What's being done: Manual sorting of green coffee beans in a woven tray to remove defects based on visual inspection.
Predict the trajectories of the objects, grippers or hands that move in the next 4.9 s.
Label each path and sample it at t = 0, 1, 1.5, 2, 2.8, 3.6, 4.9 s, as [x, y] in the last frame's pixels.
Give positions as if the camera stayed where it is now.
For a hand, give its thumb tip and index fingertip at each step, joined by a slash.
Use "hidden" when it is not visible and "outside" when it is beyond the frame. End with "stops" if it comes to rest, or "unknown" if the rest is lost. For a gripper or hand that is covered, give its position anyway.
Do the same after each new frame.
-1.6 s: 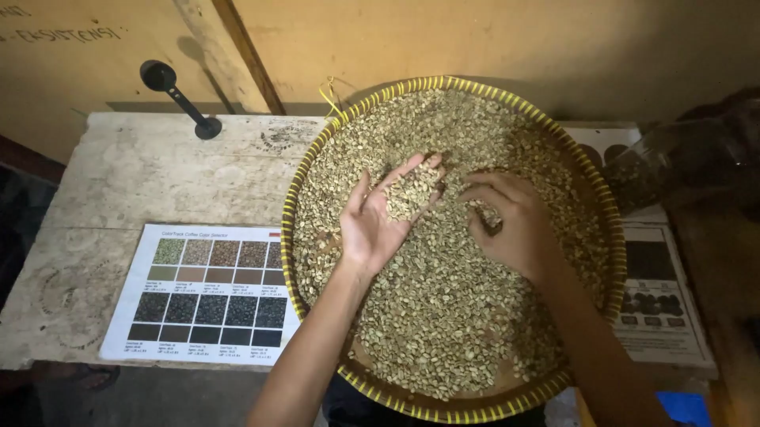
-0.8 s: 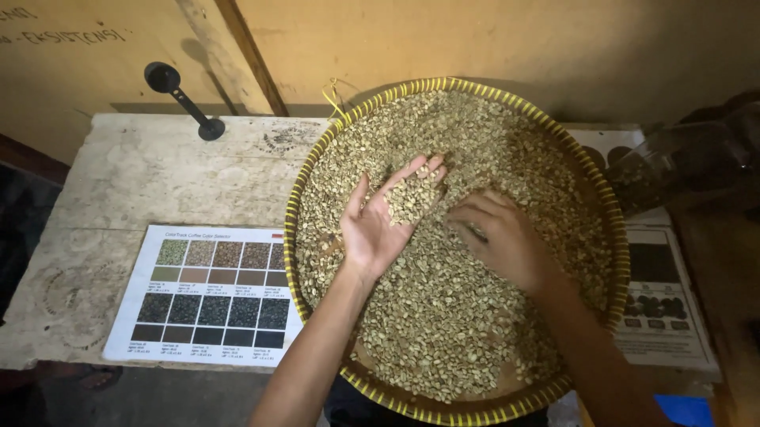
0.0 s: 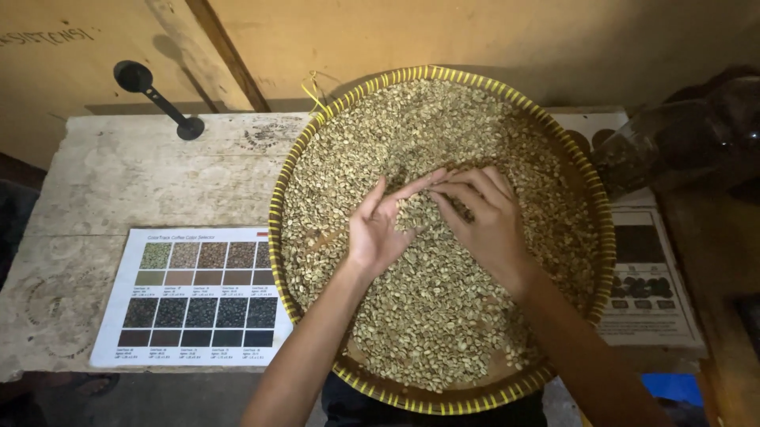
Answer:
left hand: [378, 177]/[433, 174] [380, 178]/[436, 174] [374, 173]/[434, 165] [372, 174]/[430, 168] [511, 295]/[521, 247] [363, 260]/[380, 244] [370, 260]/[377, 246]
right hand: [439, 195]/[439, 191] [437, 197]/[437, 192] [457, 192]/[438, 193] [428, 214]/[431, 206] [676, 120]/[676, 119] [465, 254]/[457, 234] [468, 253]/[470, 244]

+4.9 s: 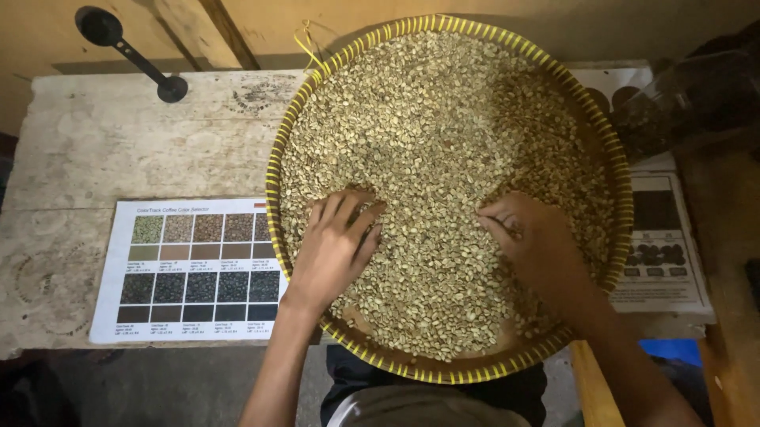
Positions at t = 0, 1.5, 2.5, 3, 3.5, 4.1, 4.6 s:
left hand: [378, 229]/[385, 214] [392, 235]/[396, 207] [392, 241]/[392, 207] [386, 239]/[389, 205] [487, 317]/[503, 261] [428, 199]/[428, 156] [374, 252]/[364, 205]
right hand: [482, 221]/[484, 210] [717, 105]/[713, 99] [435, 205]/[425, 189] [468, 210]/[445, 174] [555, 248]/[557, 215] [545, 269]/[542, 245] [415, 320]/[396, 267]

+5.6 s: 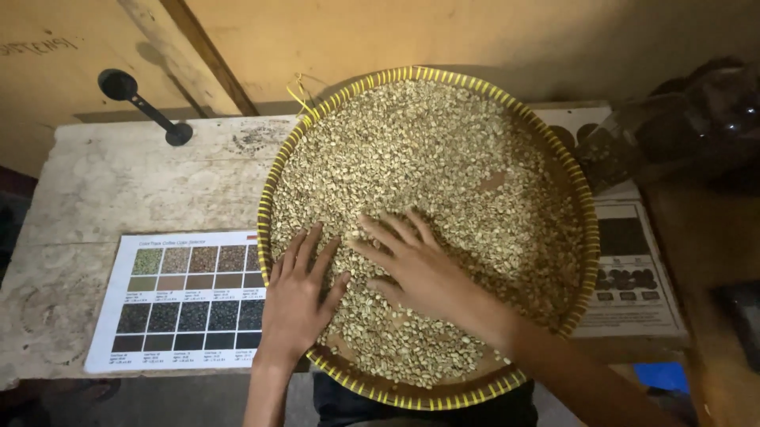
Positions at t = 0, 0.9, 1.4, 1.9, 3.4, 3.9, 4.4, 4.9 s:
left hand: [349, 275]/[338, 236] [437, 290]/[432, 240] [409, 205]/[412, 194] [408, 217]/[414, 181] [419, 287]/[434, 257] [377, 245]/[391, 216] [414, 288]/[427, 268] [398, 285]/[413, 270]
right hand: [365, 283]/[345, 241] [477, 216]/[475, 201] [470, 232]/[471, 216] [470, 215]/[466, 196] [456, 217]/[461, 207] [418, 258]/[416, 244] [453, 212]/[459, 184] [435, 239]/[425, 215]

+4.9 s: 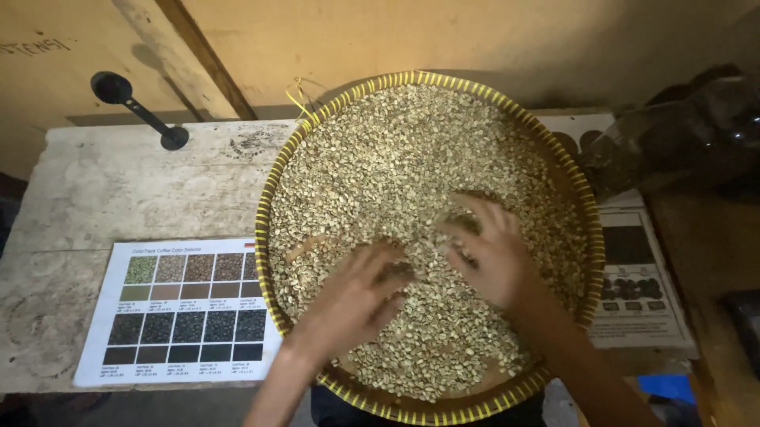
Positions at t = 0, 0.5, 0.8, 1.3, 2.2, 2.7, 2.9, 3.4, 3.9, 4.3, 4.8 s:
left hand: [406, 300]/[421, 284] [397, 254]/[410, 227] [363, 247]/[365, 223] [356, 243]/[360, 229] [357, 244]/[357, 215] [372, 267]/[372, 264] [416, 268]/[420, 252] [431, 262]/[435, 260] [376, 229]/[384, 216] [391, 226]/[401, 212] [447, 219]/[446, 215]
right hand: [443, 251]/[432, 226] [480, 220]/[476, 211] [462, 242]/[462, 236] [457, 240]/[464, 239] [416, 248]/[423, 246] [544, 185]/[552, 176] [663, 135]/[670, 129] [478, 192]/[474, 178] [411, 220]/[399, 210] [476, 159]/[424, 167] [483, 153]/[415, 171]

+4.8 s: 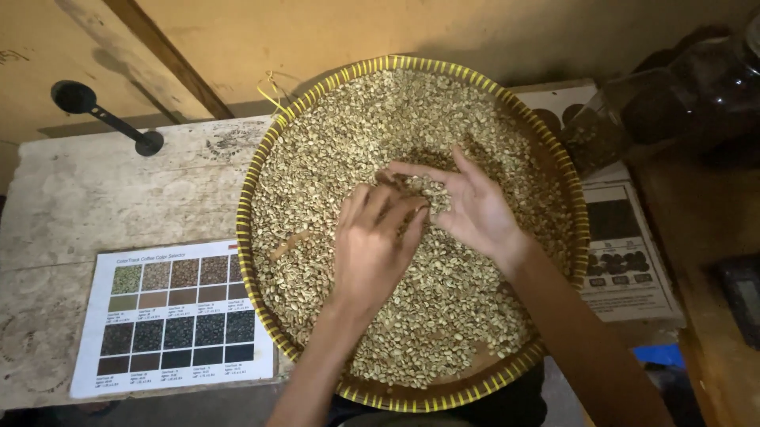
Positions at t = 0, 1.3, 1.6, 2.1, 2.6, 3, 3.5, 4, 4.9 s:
handful of green coffee beans: hidden hidden hidden hidden hidden hidden hidden [404, 208] [383, 193]
left hand: [424, 211]/[422, 207] [418, 206]/[427, 200] [422, 199]/[430, 194] [405, 200]/[407, 196] [400, 200]/[415, 201] [485, 296]/[507, 260] [362, 227]/[346, 192] [392, 224]/[388, 182] [343, 177]/[380, 148]
right hand: [454, 143]/[389, 165] [449, 146]/[393, 170] [444, 146]/[398, 162] [405, 198]/[400, 189] [408, 204]/[407, 198] [648, 105]/[667, 86] [485, 207]/[505, 176] [405, 232]/[411, 181] [429, 181]/[419, 177]

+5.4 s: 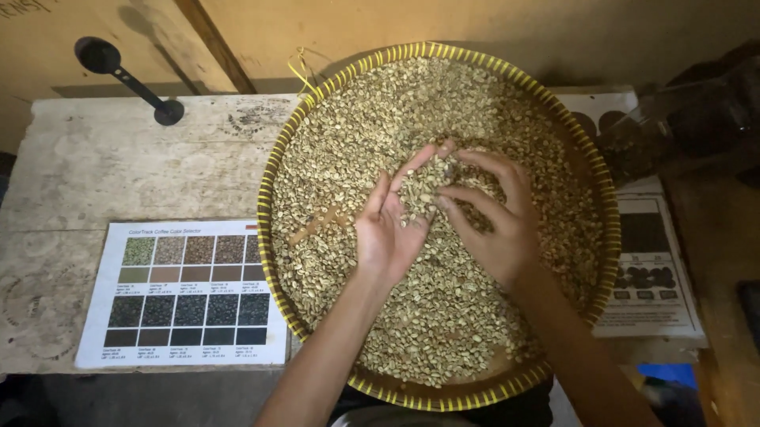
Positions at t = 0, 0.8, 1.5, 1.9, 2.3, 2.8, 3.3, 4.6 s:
handful of green coffee beans: [424, 190] [419, 192] [393, 198] hidden hidden hidden hidden hidden
left hand: [387, 168]/[426, 145] [382, 163]/[431, 145] [377, 171]/[408, 168] [423, 202]/[432, 194] [435, 260]/[436, 256] [441, 253]/[438, 245] [462, 224]/[475, 205] [450, 262]/[457, 259]
right hand: [445, 196]/[441, 189] [563, 152]/[563, 154] [487, 198]/[491, 191] [462, 207]/[465, 199] [613, 123]/[634, 137] [569, 166]/[577, 163] [548, 179]/[540, 180] [449, 272]/[446, 256]

